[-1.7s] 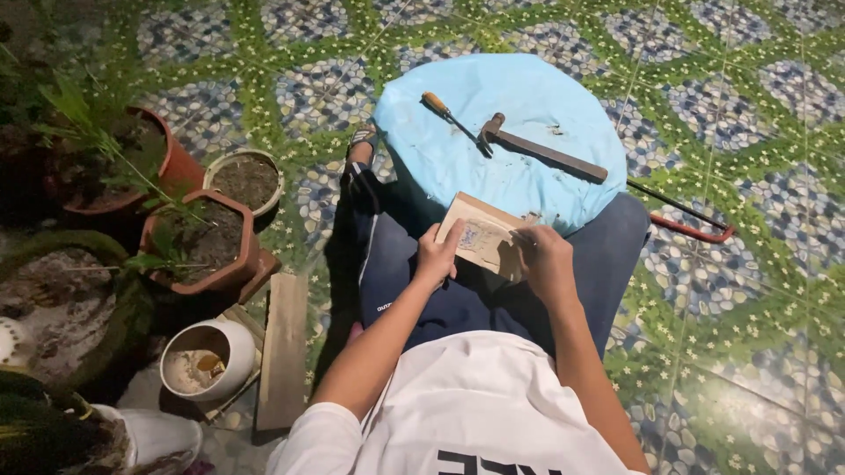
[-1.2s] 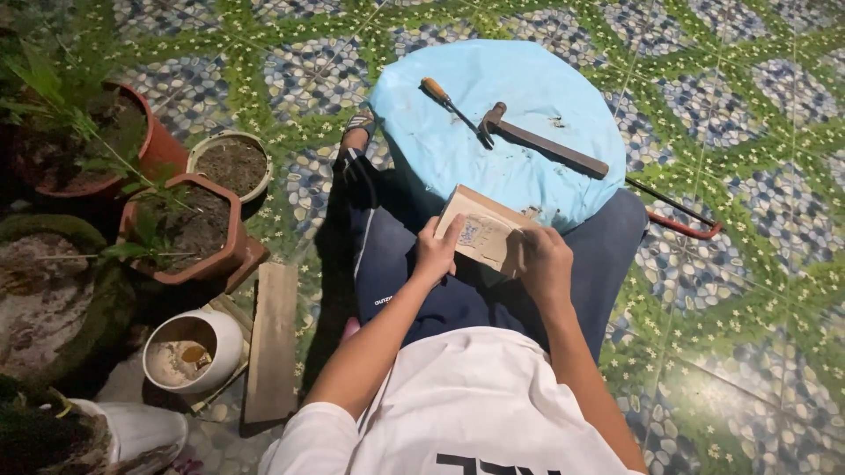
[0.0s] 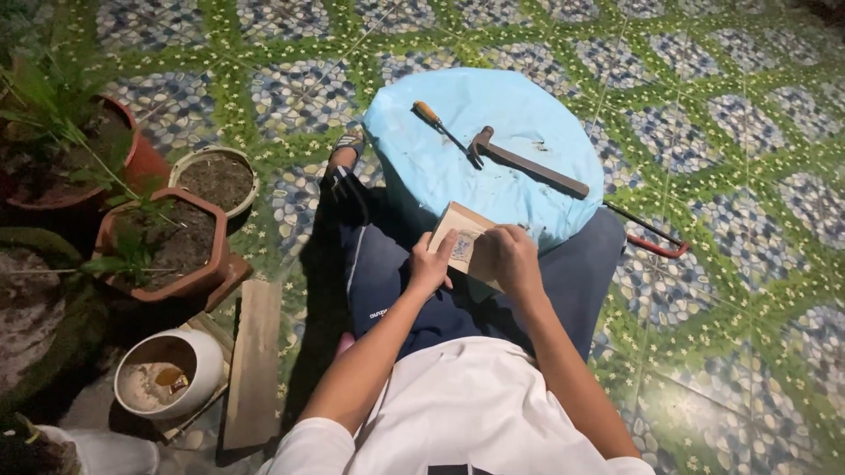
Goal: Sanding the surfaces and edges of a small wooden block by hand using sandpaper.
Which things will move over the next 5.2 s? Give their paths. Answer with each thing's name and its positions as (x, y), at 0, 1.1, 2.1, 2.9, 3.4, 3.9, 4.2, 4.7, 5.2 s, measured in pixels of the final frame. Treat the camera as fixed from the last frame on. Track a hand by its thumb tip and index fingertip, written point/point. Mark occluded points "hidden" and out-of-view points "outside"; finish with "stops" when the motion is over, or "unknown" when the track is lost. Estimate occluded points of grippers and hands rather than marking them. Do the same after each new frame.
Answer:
folded piece of sandpaper: (490, 235) (536, 239) (593, 279) (595, 282) (595, 285) (499, 245) (498, 242) (488, 229) (488, 227)
left hand: (455, 232)/(447, 242) (458, 225)/(448, 236) (472, 220)/(447, 239) (441, 210)/(447, 217) (437, 218)/(442, 222) (434, 228)/(440, 229) (480, 247)/(463, 252) (458, 232)/(449, 258) (456, 234)/(448, 257)
right hand: (495, 242)/(490, 232) (530, 241)/(534, 236) (571, 280)/(575, 273) unknown

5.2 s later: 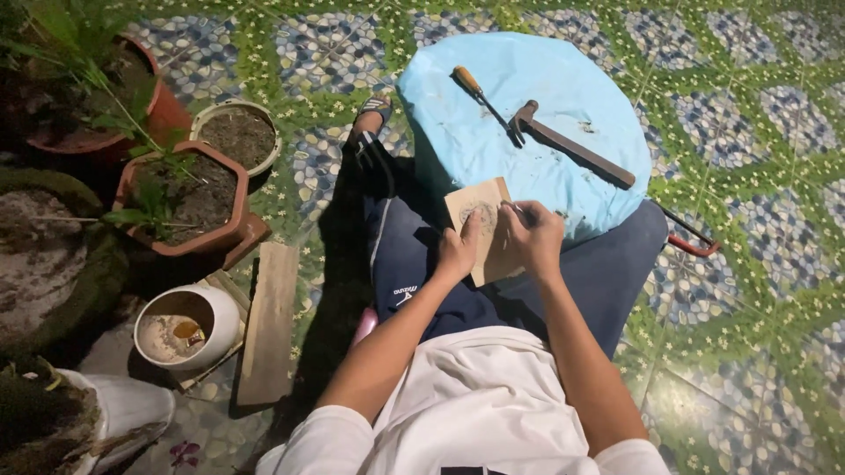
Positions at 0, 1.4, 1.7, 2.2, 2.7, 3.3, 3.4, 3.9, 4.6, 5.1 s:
small wooden block: (486, 230) (486, 228) (489, 230) (485, 233) (485, 242) (510, 225) (520, 226) (525, 238) (529, 282) (531, 296)
folded piece of sandpaper: (515, 210) (508, 204) (508, 202) (490, 200) (506, 205) (567, 241) (574, 244) (577, 267) (594, 296) (582, 309)
left hand: (479, 215)/(467, 238) (476, 214)/(463, 236) (475, 229)/(466, 223) (472, 222)/(465, 234) (473, 225)/(462, 249) (497, 210)/(481, 242) (521, 227)/(503, 256) (498, 266)/(478, 274) (511, 326)/(496, 245) (518, 335)/(510, 268)
right hand: (505, 210)/(512, 208) (502, 205)/(501, 194) (498, 207)/(493, 194) (486, 210)/(485, 193) (494, 209)/(496, 198) (573, 237)/(570, 238) (581, 236)/(578, 238) (582, 265)/(578, 268) (590, 295)/(591, 297) (572, 301)/(580, 305)

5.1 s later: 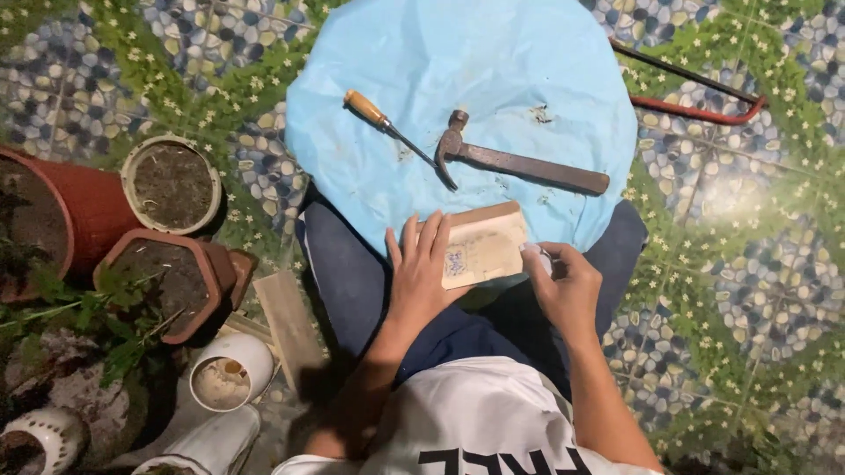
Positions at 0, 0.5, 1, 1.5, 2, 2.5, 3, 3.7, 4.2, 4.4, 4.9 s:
folded piece of sandpaper: (539, 259) (531, 257) (531, 258) (528, 256) (524, 247) (530, 254) (526, 247) (527, 246) (531, 263) (527, 252) (533, 265)
left hand: (469, 283)/(450, 216) (469, 280)/(448, 216) (468, 280)/(445, 217) (460, 284)/(456, 212) (461, 282)/(469, 219) stops
right hand: (527, 250)/(538, 251) (520, 255)/(524, 247) (521, 289)/(514, 242) (524, 281)/(508, 240) (532, 265)/(505, 232) (541, 274)/(506, 242) (536, 267)/(503, 234) (527, 271)/(507, 230) (531, 290)/(513, 245) (527, 278)/(512, 232) (530, 295)/(517, 248)

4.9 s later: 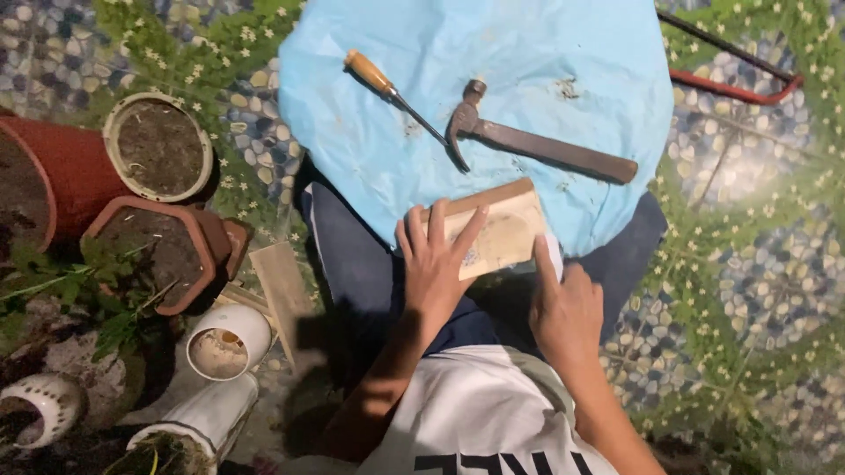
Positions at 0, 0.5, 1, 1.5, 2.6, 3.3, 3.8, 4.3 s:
right hand: (547, 286)/(538, 237) (544, 289)/(533, 241) (547, 270)/(535, 222) (548, 296)/(533, 247) (555, 296)/(536, 242) (555, 293)/(536, 238) (552, 271)/(538, 216) (557, 283)/(545, 232)

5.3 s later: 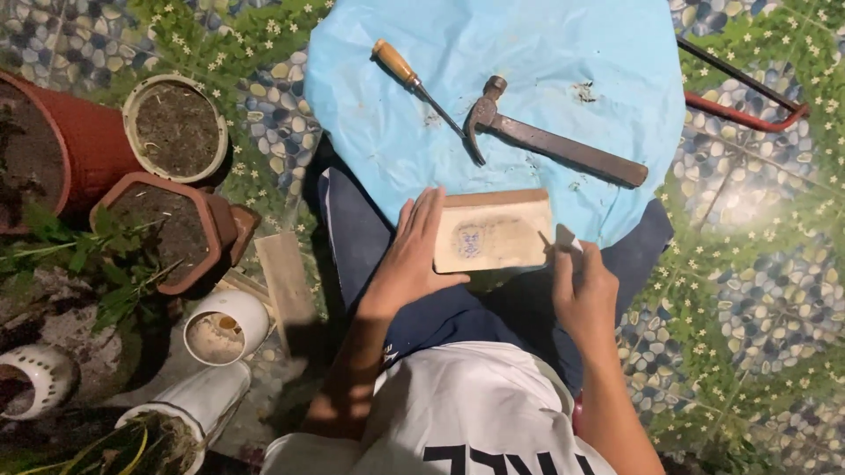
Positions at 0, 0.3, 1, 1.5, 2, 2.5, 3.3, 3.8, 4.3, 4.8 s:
small wooden block: (492, 231) (477, 230) (431, 240) (397, 240) (373, 220) (395, 206) (407, 209) (403, 187) (401, 178) (397, 186)
folded piece of sandpaper: (566, 241) (564, 237) (508, 215) (488, 212) (482, 212) (529, 234) (557, 232) (529, 225) (522, 210) (522, 207)
left hand: (468, 277)/(445, 188) (470, 270)/(438, 185) (456, 265)/(442, 188) (457, 266)/(444, 188) (456, 264)/(444, 188) (453, 265)/(443, 190) (464, 262)/(433, 195) (464, 263)/(430, 198) (463, 261)/(426, 202) (460, 262)/(433, 196)
right hand: (562, 250)/(563, 248) (558, 247)/(563, 244) (517, 223)/(519, 213) (513, 217)/(501, 204) (503, 214)/(492, 205) (532, 248)/(542, 249) (560, 241)/(563, 238) (538, 232)/(534, 232) (530, 219)/(531, 220) (536, 217)/(532, 206)

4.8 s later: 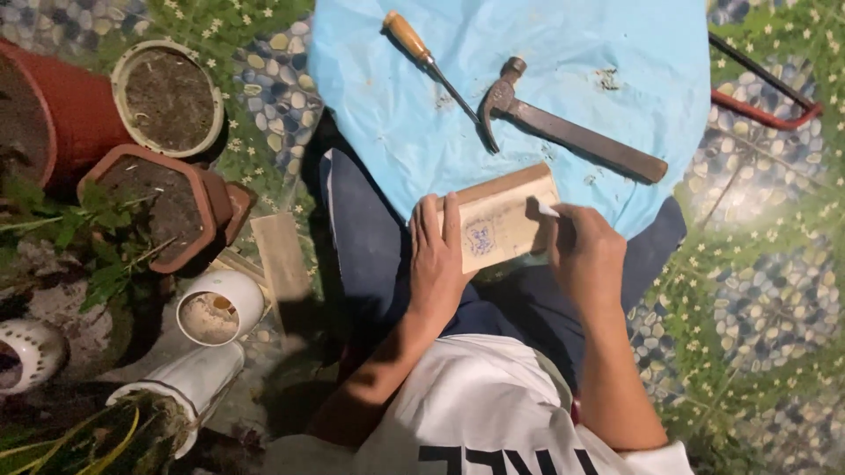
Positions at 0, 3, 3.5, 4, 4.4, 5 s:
small wooden block: (502, 218) outside outside outside outside outside
folded piece of sandpaper: (545, 210) hidden (620, 251) (605, 266) (553, 259) (525, 256)

